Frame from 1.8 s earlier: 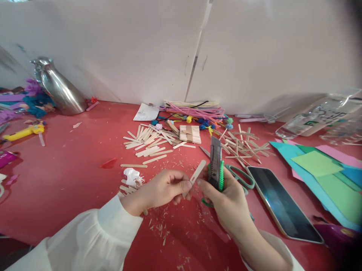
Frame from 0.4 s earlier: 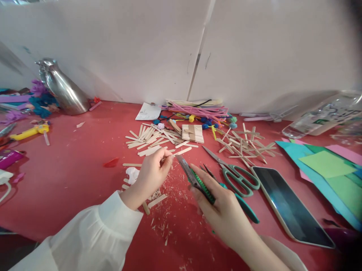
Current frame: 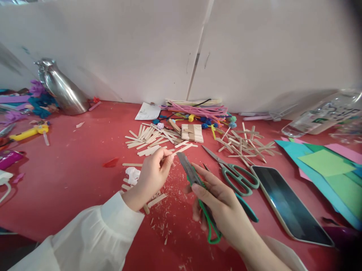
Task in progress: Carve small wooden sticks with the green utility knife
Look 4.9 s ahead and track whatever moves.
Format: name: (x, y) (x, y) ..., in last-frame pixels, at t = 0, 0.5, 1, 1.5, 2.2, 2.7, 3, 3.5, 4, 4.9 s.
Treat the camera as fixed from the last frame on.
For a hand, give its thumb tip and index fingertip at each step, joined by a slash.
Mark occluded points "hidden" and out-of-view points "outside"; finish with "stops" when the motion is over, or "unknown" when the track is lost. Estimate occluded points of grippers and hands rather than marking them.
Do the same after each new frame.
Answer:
small flat wooden stick: (179, 151) (177, 150) (172, 152) (171, 153) stops
left hand: (173, 156)/(172, 163) (175, 159)/(173, 167) (177, 162)/(178, 166) (173, 151)/(173, 160) (170, 154)/(168, 157) (172, 157)/(172, 161) (171, 154)/(171, 159) (169, 155)/(168, 160) (172, 158)/(171, 162) (170, 157)/(167, 164)
right hand: (191, 182)/(189, 165) (189, 186)/(187, 168) (198, 190)/(187, 167) (199, 189)/(187, 167) (199, 189)/(188, 167) (201, 191)/(190, 168) (195, 189)/(189, 167) (197, 190)/(188, 168) (195, 192)/(189, 171) (199, 190)/(188, 170)

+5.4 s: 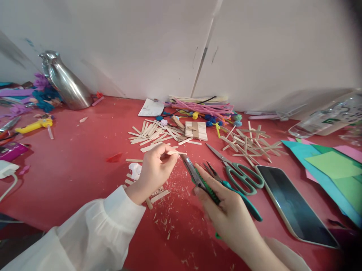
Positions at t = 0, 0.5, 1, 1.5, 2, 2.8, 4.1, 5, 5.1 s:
green utility knife: (203, 185) (204, 185) (203, 192) (201, 193) (200, 190) (202, 184) (201, 187) (203, 183) (204, 184)
small flat wooden stick: (176, 153) (175, 151) (176, 155) (177, 154) (176, 153) (184, 145) (183, 145) (184, 148) (183, 149)

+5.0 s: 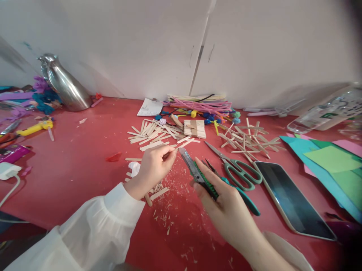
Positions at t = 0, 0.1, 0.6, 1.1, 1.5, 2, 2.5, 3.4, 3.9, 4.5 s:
green utility knife: (201, 180) (202, 181) (200, 180) (199, 182) (201, 189) (197, 184) (198, 179) (217, 166) (211, 165) (204, 171)
small flat wooden stick: (182, 146) (181, 147) (177, 141) (182, 143) (180, 142) (182, 145) (180, 146) (192, 162) (194, 177) (184, 162)
left hand: (174, 152)/(175, 159) (174, 152)/(175, 160) (171, 145)/(172, 152) (175, 149)/(176, 154) (175, 149)/(176, 155) (176, 151)/(177, 156) (175, 152)/(176, 159) (184, 163)/(188, 163) (196, 186)/(188, 191) (183, 157)/(177, 164)
right hand: (196, 185)/(193, 162) (198, 184)/(193, 162) (196, 180)/(193, 160) (194, 180)/(194, 161) (195, 180)/(190, 162) (192, 183)/(192, 162) (195, 185)/(191, 161) (207, 162)/(211, 167) (201, 167)/(205, 170) (193, 174)/(198, 172)

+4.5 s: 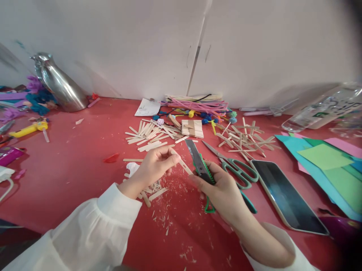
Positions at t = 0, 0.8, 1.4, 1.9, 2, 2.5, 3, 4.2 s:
green utility knife: (203, 171) (201, 172) (201, 172) (202, 177) (201, 177) (201, 176) (202, 184) (196, 177)
small flat wooden stick: (182, 163) (178, 142) (179, 143) (179, 142) (179, 142) (179, 146) (179, 145) (178, 148)
left hand: (181, 157)/(175, 165) (169, 148)/(171, 151) (171, 148)/(173, 152) (171, 149)/(171, 154) (171, 149)/(172, 154) (171, 151)/(172, 157) (171, 149)/(172, 155) (172, 153)/(171, 160)
right hand: (191, 174)/(196, 172) (197, 173)/(194, 159) (196, 174)/(193, 160) (196, 171)/(191, 161) (197, 172)/(191, 161) (197, 175)/(192, 164) (195, 172)/(187, 170) (200, 180)/(190, 165)

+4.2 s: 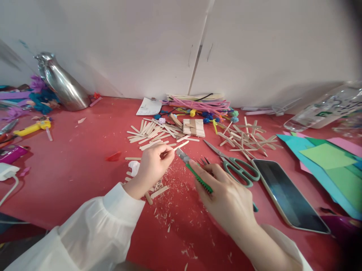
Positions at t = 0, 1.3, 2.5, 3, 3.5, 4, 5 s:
green utility knife: (197, 175) (215, 161) (208, 170) (210, 192) (209, 198) (204, 201) (198, 201)
small flat wooden stick: (179, 147) (182, 152) (182, 140) (194, 155) (195, 160) (185, 170) (186, 171)
left hand: (173, 152)/(173, 159) (176, 153)/(176, 160) (175, 143)/(174, 154) (184, 158)/(183, 164) (185, 164)/(184, 169) (175, 171)/(176, 176) (176, 171)/(177, 177)
right hand: (201, 178)/(191, 163) (208, 157)/(204, 155) (206, 173)/(196, 154) (211, 200)/(204, 183) (210, 202)/(202, 186) (208, 201)/(199, 184) (201, 200)/(193, 184)

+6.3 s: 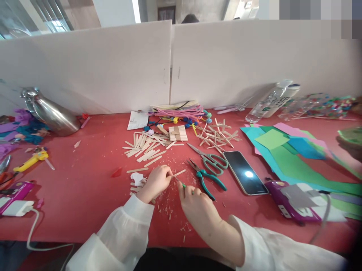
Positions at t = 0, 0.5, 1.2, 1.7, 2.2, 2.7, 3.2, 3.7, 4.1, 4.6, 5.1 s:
green utility knife: (184, 188) (192, 195) (187, 194) (189, 191) (188, 193) (188, 192) (188, 192) (189, 191) (188, 192) (189, 193) (200, 179)
small flat wooden stick: (178, 173) (178, 174) (178, 173) (177, 173) (177, 174) (177, 174) (177, 174) (177, 174) (177, 174) (177, 174) (178, 164)
left hand: (169, 175)/(171, 180) (169, 176)/(171, 179) (169, 175)/(171, 180) (170, 174)/(171, 178) (169, 175)/(171, 178) (170, 175)/(171, 178) (169, 175)/(171, 178) (170, 175)/(171, 178) (169, 175)/(171, 178) (169, 175)/(171, 179) (172, 170)/(172, 172)
right hand: (191, 195)/(179, 184) (194, 195)/(186, 182) (193, 200)/(183, 184) (198, 200)/(180, 184) (195, 202)/(183, 187) (194, 202)/(183, 186) (197, 203)/(184, 187) (196, 201)/(183, 186) (196, 203)/(184, 187) (197, 203)/(184, 186) (195, 181)/(194, 178)

